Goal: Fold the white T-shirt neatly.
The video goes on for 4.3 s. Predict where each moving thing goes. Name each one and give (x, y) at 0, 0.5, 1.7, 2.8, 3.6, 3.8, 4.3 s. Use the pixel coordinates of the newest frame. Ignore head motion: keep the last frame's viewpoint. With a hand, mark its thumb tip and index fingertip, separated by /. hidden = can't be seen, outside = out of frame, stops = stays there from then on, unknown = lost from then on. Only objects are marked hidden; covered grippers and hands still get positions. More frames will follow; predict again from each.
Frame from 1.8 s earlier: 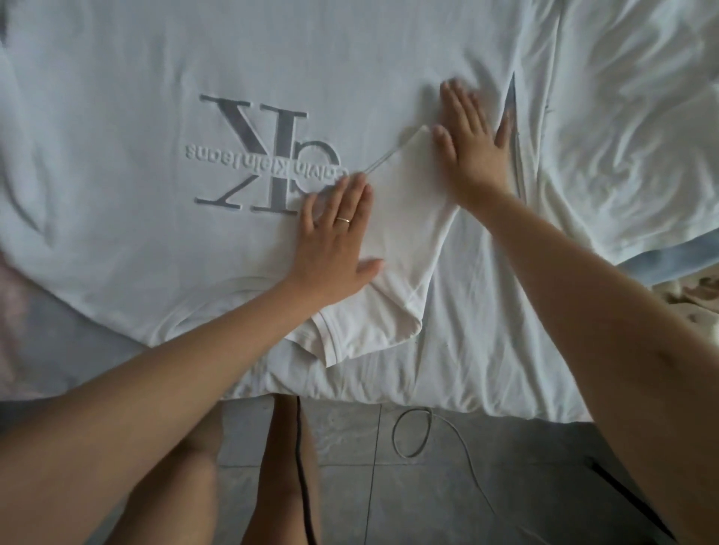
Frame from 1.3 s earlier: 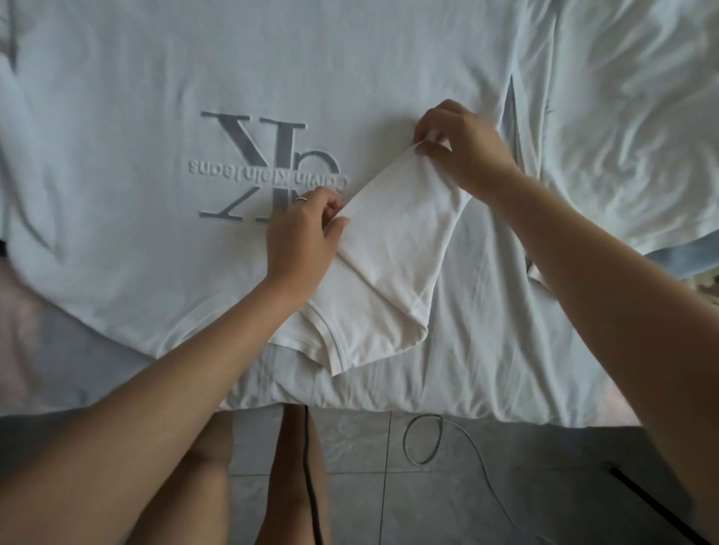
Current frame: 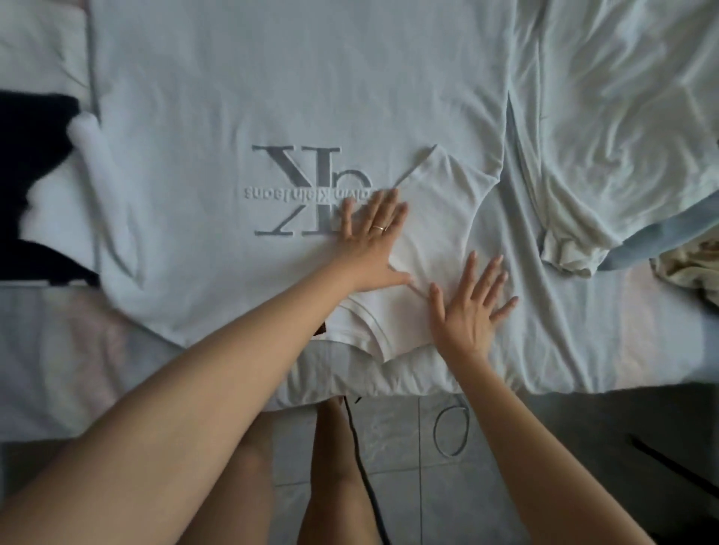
white Calvin Klein T-shirt: (303, 112) (303, 112) (314, 119) (280, 108) (310, 118) (304, 109) (283, 109)
left hand: (416, 278)/(403, 199) (15, 255)/outside (126, 167)/(122, 112) (10, 117)/(29, 122) (140, 155)/(131, 151) (131, 140)/(129, 134) (133, 145)/(122, 137)
right hand: (435, 284)/(472, 253) (173, 287)/(167, 235) (200, 240)/(219, 224) (122, 238)/(100, 213) (255, 243)/(255, 230) (247, 243)/(267, 241) (138, 306)/(148, 314)

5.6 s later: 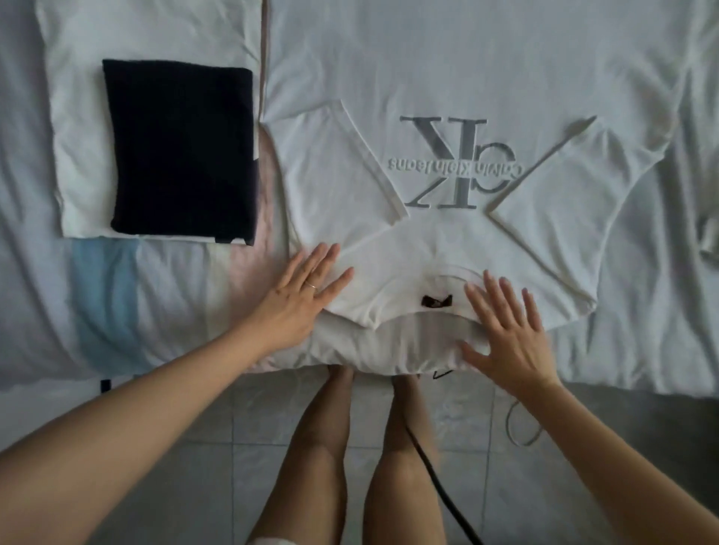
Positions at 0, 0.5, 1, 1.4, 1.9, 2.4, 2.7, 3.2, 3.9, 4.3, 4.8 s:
white Calvin Klein T-shirt: (461, 112) (460, 116) (469, 108) (461, 186) (463, 218) (449, 177) (449, 175) (449, 177) (459, 155) stops
left hand: (306, 304)/(346, 263) (294, 275)/(336, 251) (300, 270)/(347, 249) (302, 304)/(312, 320) (302, 296)/(312, 294) (340, 44)/(332, 43) (332, 33)/(332, 39) (380, 7)/(378, 4) (406, 149)/(405, 99) (325, 219)/(299, 174) (285, 237)/(272, 221)
right hand: (465, 338)/(473, 282) (548, 303)/(523, 265) (594, 296)/(545, 256) (569, 348)/(541, 349) (600, 309)/(594, 322) (601, 64)/(603, 86) (612, 46)/(603, 68) (577, 27)/(577, 30) (539, 160)/(564, 112) (622, 272)/(647, 272) (669, 268)/(659, 260)

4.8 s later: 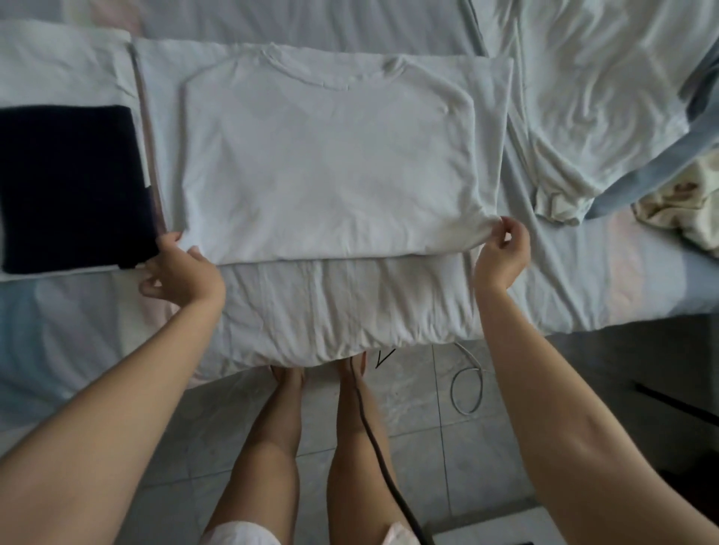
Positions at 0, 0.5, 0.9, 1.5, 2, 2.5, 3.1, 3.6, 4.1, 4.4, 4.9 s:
white Calvin Klein T-shirt: (331, 160) (328, 160) (332, 161) (250, 149) (254, 155) (270, 196) outside (291, 240) (294, 247) (298, 243) (290, 249)
left hand: (184, 253)/(171, 240) (164, 261)/(157, 262) (170, 255)/(163, 261) (174, 220)/(189, 250) (160, 254)/(151, 267) (43, 172)/(25, 198) (64, 10)/(45, 41) (200, 350)/(194, 365) (211, 337)/(207, 343) (199, 341)/(203, 347) (219, 328)/(200, 306)
right hand: (505, 230)/(499, 225) (493, 237)/(490, 245) (455, 241)/(462, 228) (181, 241)/(170, 210) (345, 251)/(341, 208) (360, 122)/(329, 80) (400, 36)/outside (381, 360)/(372, 358) (213, 167)/(206, 133) (198, 126)/(204, 123) (180, 186)/(170, 158)

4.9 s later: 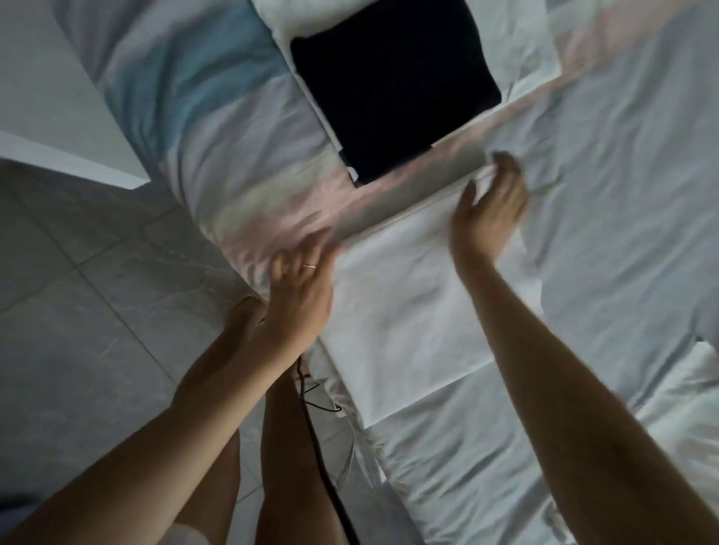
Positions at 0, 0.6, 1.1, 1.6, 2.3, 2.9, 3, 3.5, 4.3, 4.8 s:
white Calvin Klein T-shirt: (421, 298) (418, 286) (418, 286) (418, 286) (424, 290) (713, 63) outside (427, 44) (413, 49) (411, 62)
left hand: (329, 282)/(340, 250) (362, 291)/(358, 240) (395, 305)/(413, 259) (469, 254)/(501, 222) (343, 291)/(333, 258) outside outside outside outside outside
right hand: (460, 189)/(479, 167) (451, 247)/(468, 210) (560, 300)/(593, 282) (530, 338)/(566, 332) (410, 389)/(420, 390) outside outside (416, 135)/(418, 128) (404, 129)/(404, 134) (525, 60)/(543, 43)

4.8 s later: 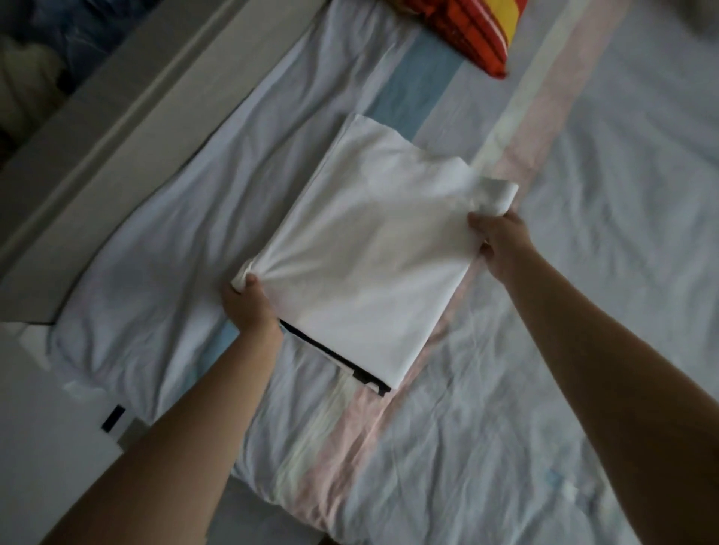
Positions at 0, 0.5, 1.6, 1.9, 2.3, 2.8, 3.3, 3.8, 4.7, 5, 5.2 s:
white Calvin Klein T-shirt: (376, 249) (345, 222) stops
left hand: (247, 277)/(237, 285) (417, 364)/(418, 297) (450, 417)/(433, 337) outside/(691, 476) outside outside outside outside unknown
right hand: (466, 223)/(472, 208) (428, 224)/(442, 181) (575, 379)/(578, 339) outside outside outside outside outside unknown

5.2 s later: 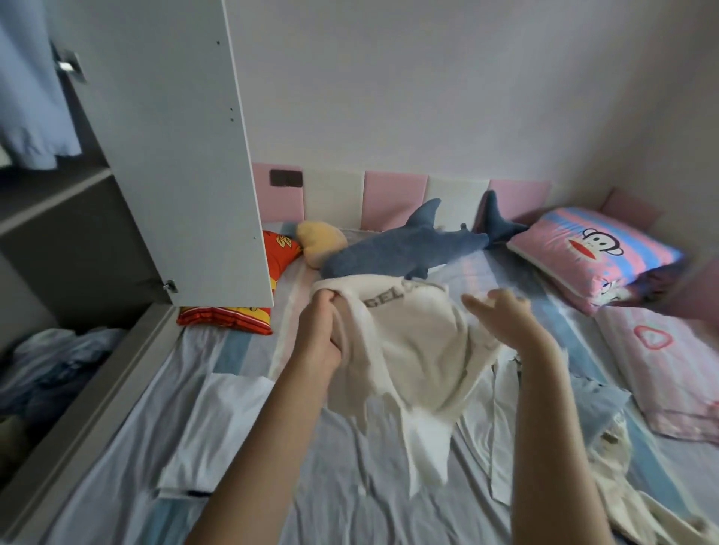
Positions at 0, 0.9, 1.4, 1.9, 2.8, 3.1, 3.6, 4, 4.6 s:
cream printed T-shirt: (402, 354) (361, 379) (362, 393) (353, 421) (348, 421) (377, 410) (397, 397) (408, 387) (401, 393)
left hand: (339, 287)/(349, 289) (328, 322)/(313, 315) (344, 315)/(314, 326) (358, 324)/(353, 297) (383, 314)/(371, 303) (365, 345)/(350, 354) (356, 361)/(352, 362) (351, 365)/(334, 361) (308, 340)/(311, 344)
right hand: (463, 296)/(483, 296) (427, 319)/(412, 324) (366, 334)/(384, 296) (373, 326)/(363, 321) (382, 320)/(371, 318) (396, 307)/(396, 317) (439, 283)/(439, 286) (453, 289)/(456, 292) (477, 298)/(477, 287)

